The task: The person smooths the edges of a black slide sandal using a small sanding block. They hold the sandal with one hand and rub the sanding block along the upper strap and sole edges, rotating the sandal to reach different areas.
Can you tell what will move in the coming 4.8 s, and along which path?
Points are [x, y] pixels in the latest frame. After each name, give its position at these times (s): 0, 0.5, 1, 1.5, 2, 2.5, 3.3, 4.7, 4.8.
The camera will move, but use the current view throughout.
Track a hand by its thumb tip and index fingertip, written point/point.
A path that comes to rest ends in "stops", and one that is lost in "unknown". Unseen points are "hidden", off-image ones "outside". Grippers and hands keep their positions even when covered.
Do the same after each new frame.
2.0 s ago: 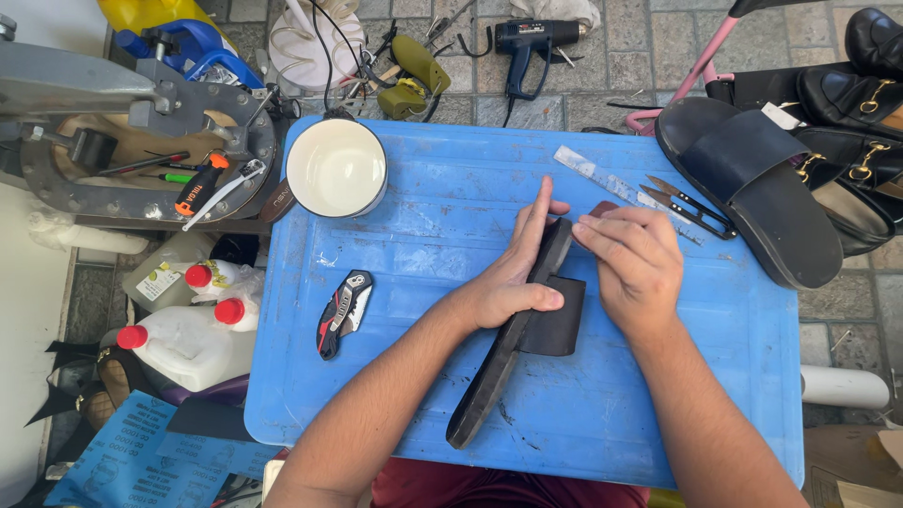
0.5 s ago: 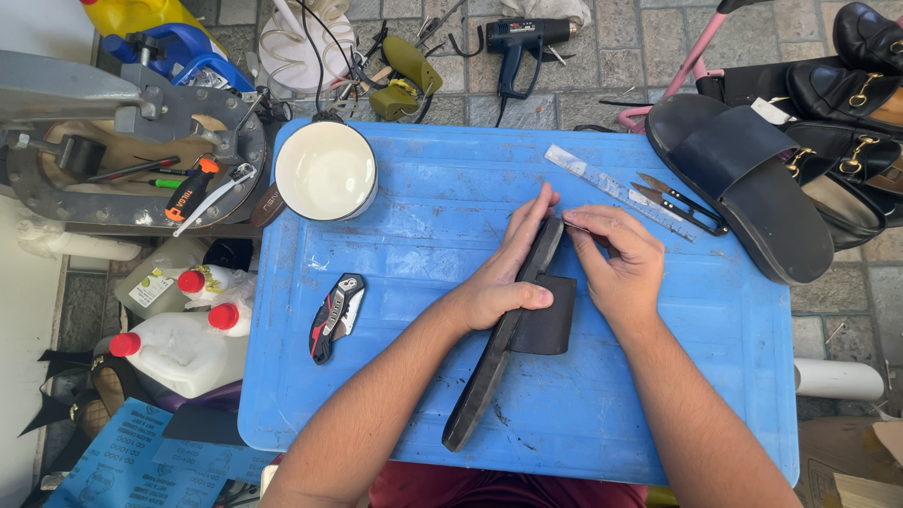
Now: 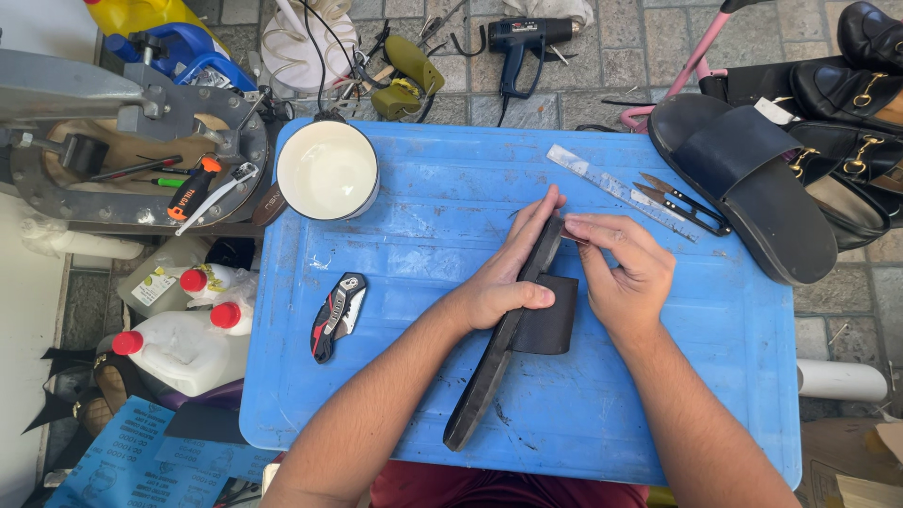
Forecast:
left hand: [550, 303]/[551, 186] [545, 303]/[548, 187] [548, 303]/[541, 181] [546, 303]/[550, 184] [548, 304]/[552, 183] [548, 305]/[552, 183] [548, 304]/[549, 181] [550, 299]/[534, 172] [551, 297]/[529, 171]
right hand: [578, 230]/[573, 221] [568, 238]/[563, 230] [572, 233]/[565, 219] [574, 235]/[565, 223] [576, 235]/[571, 226] [564, 248]/[558, 237] [571, 238]/[560, 231] [577, 249]/[560, 243] [568, 251]/[556, 249]

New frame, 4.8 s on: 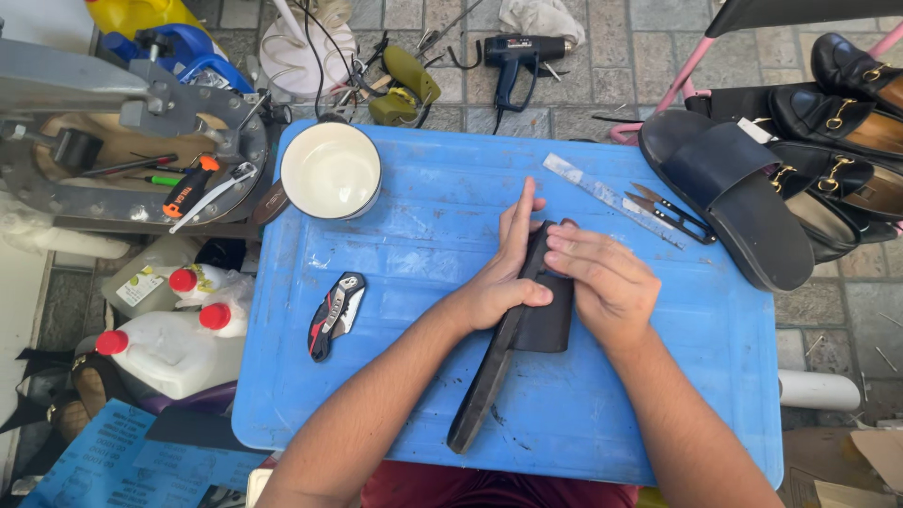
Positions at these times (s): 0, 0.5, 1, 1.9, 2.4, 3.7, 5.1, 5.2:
black slide sandal: [512, 329] [512, 333] [509, 335] [498, 316] [513, 306] [506, 303] [497, 286] [497, 288]
small reddish-brown sanding block: hidden hidden hidden [584, 228] [594, 225] [565, 226] [600, 264] [600, 257]
left hand: [547, 300]/[526, 182] [550, 307]/[526, 186] [550, 304]/[543, 191] [519, 239]/[528, 225] [571, 225]/[585, 199] [538, 342]/[499, 233] [515, 324]/[526, 233] [515, 322]/[529, 235]
right hand: [564, 257]/[553, 254] [572, 249]/[558, 250] [572, 244]/[563, 240] [581, 230]/[583, 223] [589, 234]/[597, 220] [568, 234]/[561, 223] [599, 266]/[601, 262] [600, 262]/[600, 254]

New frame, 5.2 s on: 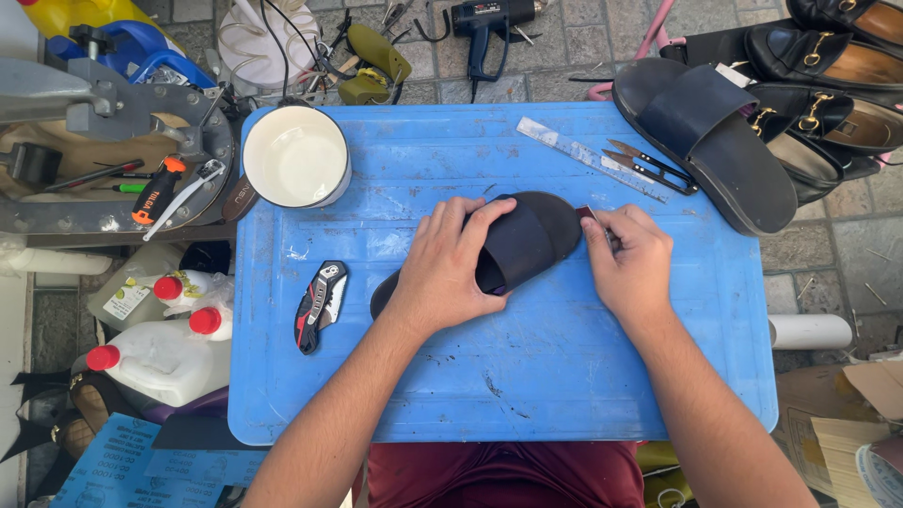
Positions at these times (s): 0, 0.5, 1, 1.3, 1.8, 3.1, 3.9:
small reddish-brown sanding block: [587, 217] [551, 186] [585, 220] [548, 192] [583, 217] [578, 209] [558, 173]
left hand: [506, 292]/[510, 200] [506, 293]/[506, 193] [502, 302]/[512, 199] [501, 302]/[510, 205] [505, 300]/[501, 209] [500, 299]/[497, 209] [501, 280]/[478, 197]
right hand: [587, 222]/[587, 214] [551, 191]/[546, 185] [589, 226]/[589, 220] [552, 199]/[545, 193] [586, 222]/[588, 219] [579, 216]/[576, 209] [558, 177]/[558, 173]

